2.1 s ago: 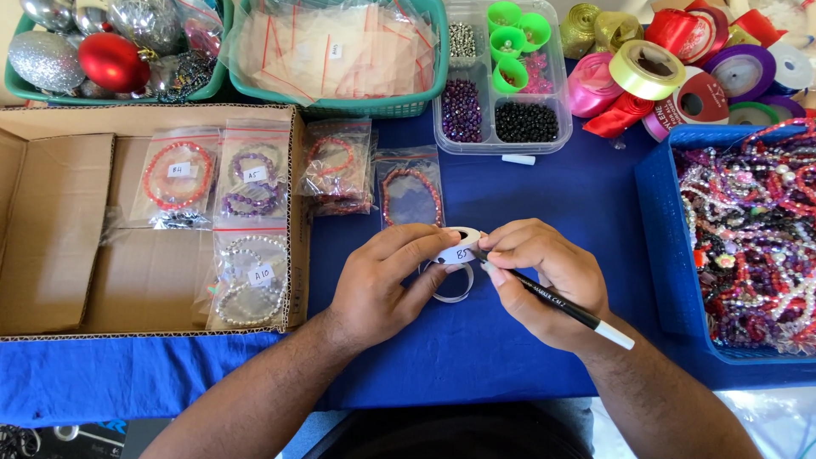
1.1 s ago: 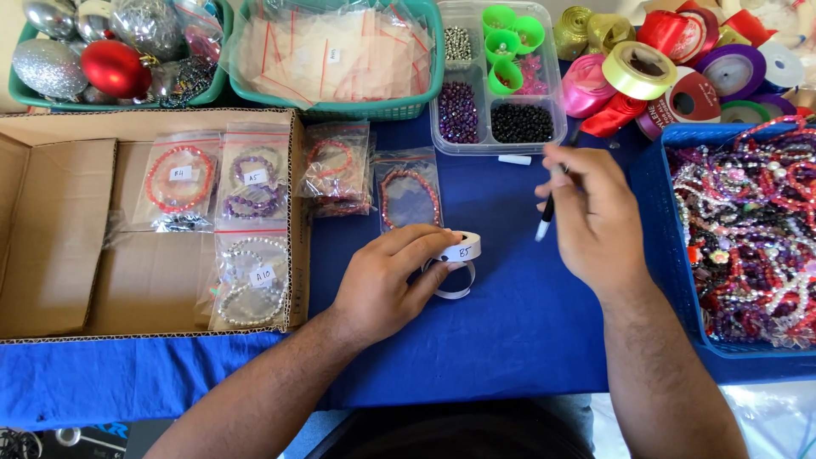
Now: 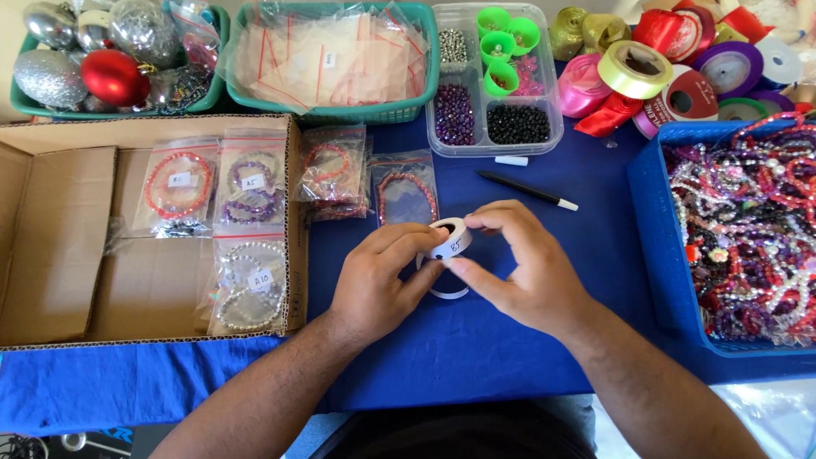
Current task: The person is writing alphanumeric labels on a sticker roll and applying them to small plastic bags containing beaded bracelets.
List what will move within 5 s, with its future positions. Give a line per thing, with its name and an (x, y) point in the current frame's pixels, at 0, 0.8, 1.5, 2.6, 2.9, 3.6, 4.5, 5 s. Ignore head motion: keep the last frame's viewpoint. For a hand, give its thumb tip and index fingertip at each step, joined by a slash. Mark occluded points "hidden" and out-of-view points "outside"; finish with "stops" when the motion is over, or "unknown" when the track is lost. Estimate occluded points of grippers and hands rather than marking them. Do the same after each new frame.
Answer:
white sticker roll: (447, 238) (443, 238) (442, 237) (451, 245) (486, 210) stops
clear bag with red and pink bead bracelet: (405, 193) (405, 193) (405, 193) (405, 193) (404, 193) (409, 238) (435, 234) (437, 242)
white sticker marked B5: (455, 246) (457, 242) (452, 240) (473, 220) hidden hidden (449, 256) (444, 249)
left hand: (438, 268)/(437, 242) (440, 265)/(438, 235) (441, 260)/(436, 231) (444, 274)/(448, 238) (423, 252)/(423, 217) (411, 256)/(363, 252) (426, 261)/(406, 221) (436, 263)/(422, 225)
right hand: (455, 264)/(471, 223) (450, 255)/(463, 226) (450, 251)/(464, 235) (471, 258)/(491, 220) (491, 228)/(510, 201) (501, 229)/(506, 202) (459, 254)/(465, 248) (448, 246)/(458, 240)

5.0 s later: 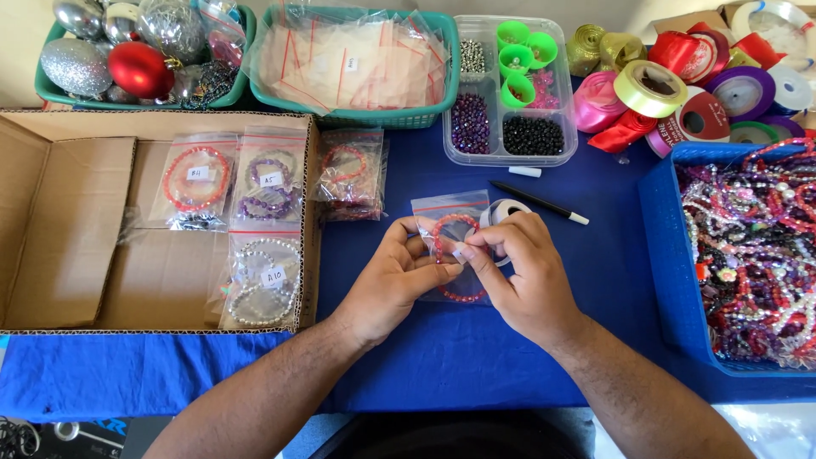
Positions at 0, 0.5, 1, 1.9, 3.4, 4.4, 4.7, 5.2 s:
white sticker roll: (510, 215) (510, 215) (510, 215) (510, 215) (513, 222) (514, 214) (499, 228) (478, 245)
clear bag with red and pink bead bracelet: (454, 246) (450, 249) (459, 256) (457, 264) (203, 179) (210, 175) stops
white sticker marked B5: (460, 254) (463, 254) (464, 258) (466, 269) hidden (225, 169) stops
left hand: (451, 267)/(438, 229) (448, 258)/(433, 229) (455, 270)/(440, 228) (448, 271)/(434, 228) (340, 214)/(325, 160) (484, 236)/(503, 209) (477, 245)/(489, 210) (461, 262)/(466, 228)
right hand: (465, 251)/(475, 246) (481, 248)/(495, 223) (473, 259)/(464, 254) (502, 255)/(482, 246) (522, 236)/(521, 236) (517, 248)/(518, 219) (507, 249)/(508, 220) (487, 263)/(488, 228)

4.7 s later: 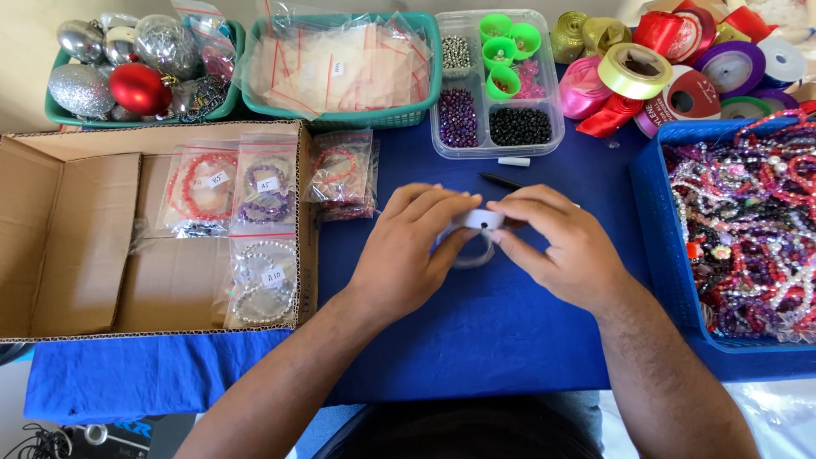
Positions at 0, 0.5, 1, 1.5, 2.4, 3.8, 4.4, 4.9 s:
black marker with white end: (513, 186) (513, 186) (513, 186) (518, 188) (548, 246) (528, 283) stops
white sticker roll: (481, 218) (462, 236) stops
left hand: (466, 237)/(474, 201) (451, 254)/(453, 221) stops
right hand: (497, 240)/(496, 210) (477, 254)/(475, 219) (483, 256)/(482, 213) (516, 196)/(527, 187) (532, 242)/(511, 213) (488, 263)/(494, 251) (486, 263)/(494, 255) (488, 266)/(498, 261)

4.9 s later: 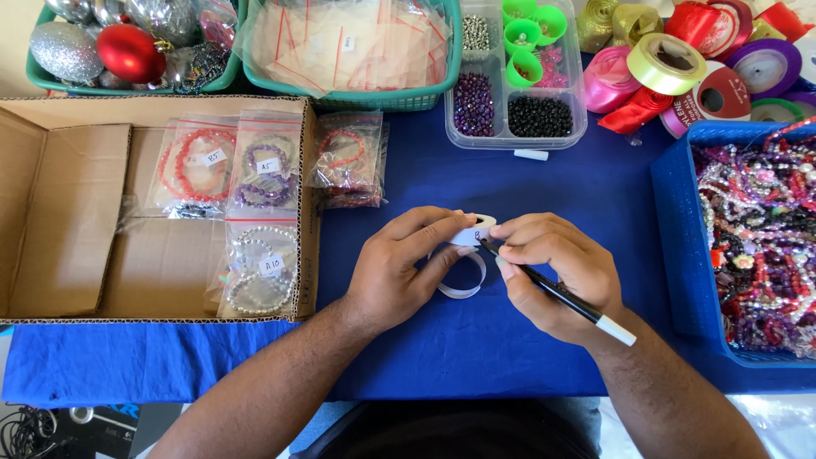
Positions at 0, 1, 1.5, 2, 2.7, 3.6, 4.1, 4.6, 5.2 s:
black marker with white end: (557, 292) (563, 289) (582, 239) (545, 188) (522, 184) (535, 199) stops
white sticker roll: (471, 231) (471, 230) (470, 229) (463, 219) (463, 221) (467, 222) (464, 222) (463, 219) (458, 218)
white sticker marked B6: (476, 235) (477, 234) (477, 231) (466, 219) (467, 222) (479, 226) stops
left hand: (460, 253)/(470, 217) (459, 253)/(469, 217) (459, 251)/(470, 213) (454, 241)/(456, 206) (457, 241)/(456, 207) (458, 248)/(460, 219) (460, 245)/(462, 214) (461, 246)/(461, 215) (456, 242)/(458, 209)
right hand: (504, 264)/(515, 260) (510, 257)/(519, 254) (543, 207)/(544, 190) (540, 191)/(535, 161) (519, 188)/(515, 164) (467, 238)/(490, 209) (472, 237)/(489, 208) (470, 235)/(496, 222) (481, 233)/(493, 230)

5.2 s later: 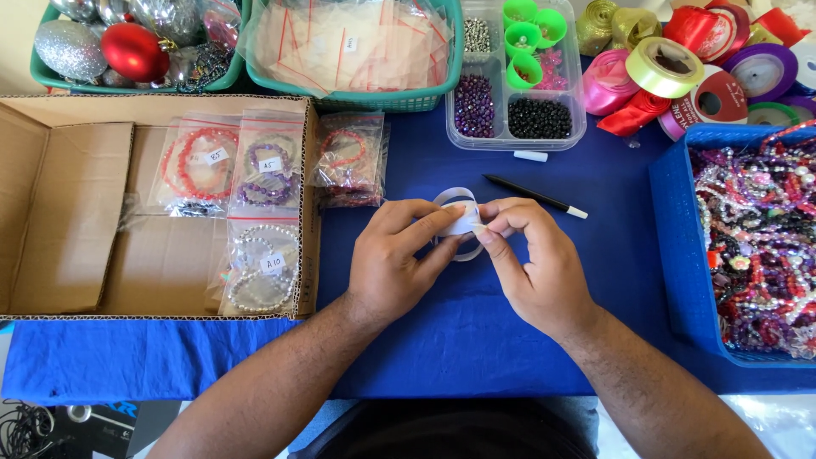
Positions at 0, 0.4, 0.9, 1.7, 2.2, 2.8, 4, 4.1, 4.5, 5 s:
clear bag with small red bead bracelet: (347, 149) (347, 149) (347, 149) (351, 157) (435, 213) (464, 248) (470, 245) (471, 247) (469, 265) (197, 249)
white sticker marked B6: (477, 226) (513, 202) (502, 212) (496, 225) (502, 226) (468, 246) (468, 244) (468, 245) (466, 263) (206, 234)
left hand: (457, 241)/(459, 208) (457, 237)/(454, 208) (449, 248)/(463, 212) (356, 182)/(333, 149) (391, 210)/(395, 205) (438, 236)/(449, 229) (452, 253)/(450, 231) (451, 252)/(449, 231) (449, 262)/(444, 247) (183, 241)/(153, 214)
right hand: (481, 233)/(493, 230) (515, 217)/(533, 206) (508, 221)/(522, 216) (497, 231)/(513, 225) (510, 234)/(530, 227) (475, 253)/(483, 242) (487, 235)/(522, 187) (489, 236)/(521, 189) (486, 261)/(497, 202) (511, 242)/(509, 205)

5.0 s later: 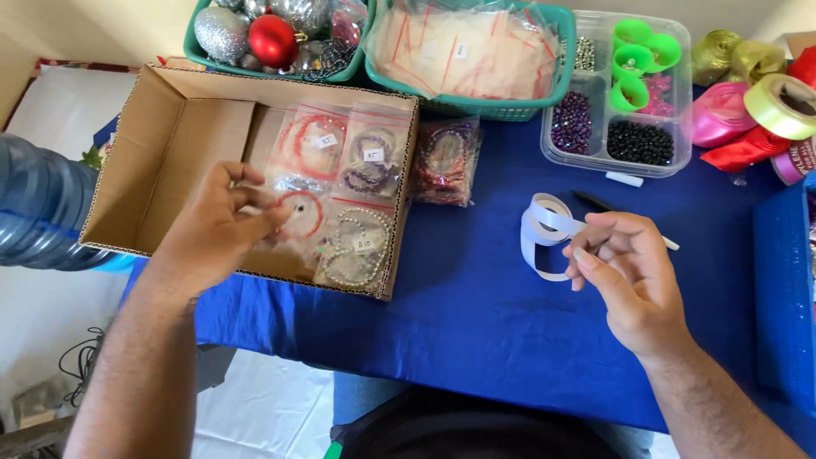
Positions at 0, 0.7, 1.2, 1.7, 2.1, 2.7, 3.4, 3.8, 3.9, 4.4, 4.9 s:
black marker with white end: (618, 215) (618, 215) (618, 215) (618, 215) (618, 215) (618, 215) (618, 215) (618, 215) (618, 215) (618, 215) (636, 211)
white sticker roll: (549, 217) (551, 220) (548, 218) (549, 223) (555, 225) (563, 232) (580, 224) (579, 231) (577, 237) (570, 230) (572, 228)
clear bag with small red bead bracelet: (296, 217) (283, 232) (309, 225) stops
white sticker marked B6: (301, 205) (287, 227) (294, 224) (301, 221) stops
left hand: (281, 209)/(260, 181) (285, 241)/(289, 211) (334, 221)/(326, 198) (521, 248)/(534, 185) (517, 243)/(540, 214) (537, 246)/(545, 221) (522, 248)/(560, 195) (555, 256)/(576, 205) (554, 252)/(567, 220) (542, 245)/(558, 214) (546, 244)/(563, 214)
right hand: (589, 260)/(592, 222) (592, 261)/(589, 239) (594, 253)/(594, 241) (573, 249)/(590, 214) (572, 239)/(576, 230) (574, 264)/(574, 228) (583, 246)/(595, 214) (584, 251)/(595, 221) (581, 254)/(588, 225) (600, 251)/(609, 205) (621, 221)/(631, 215)

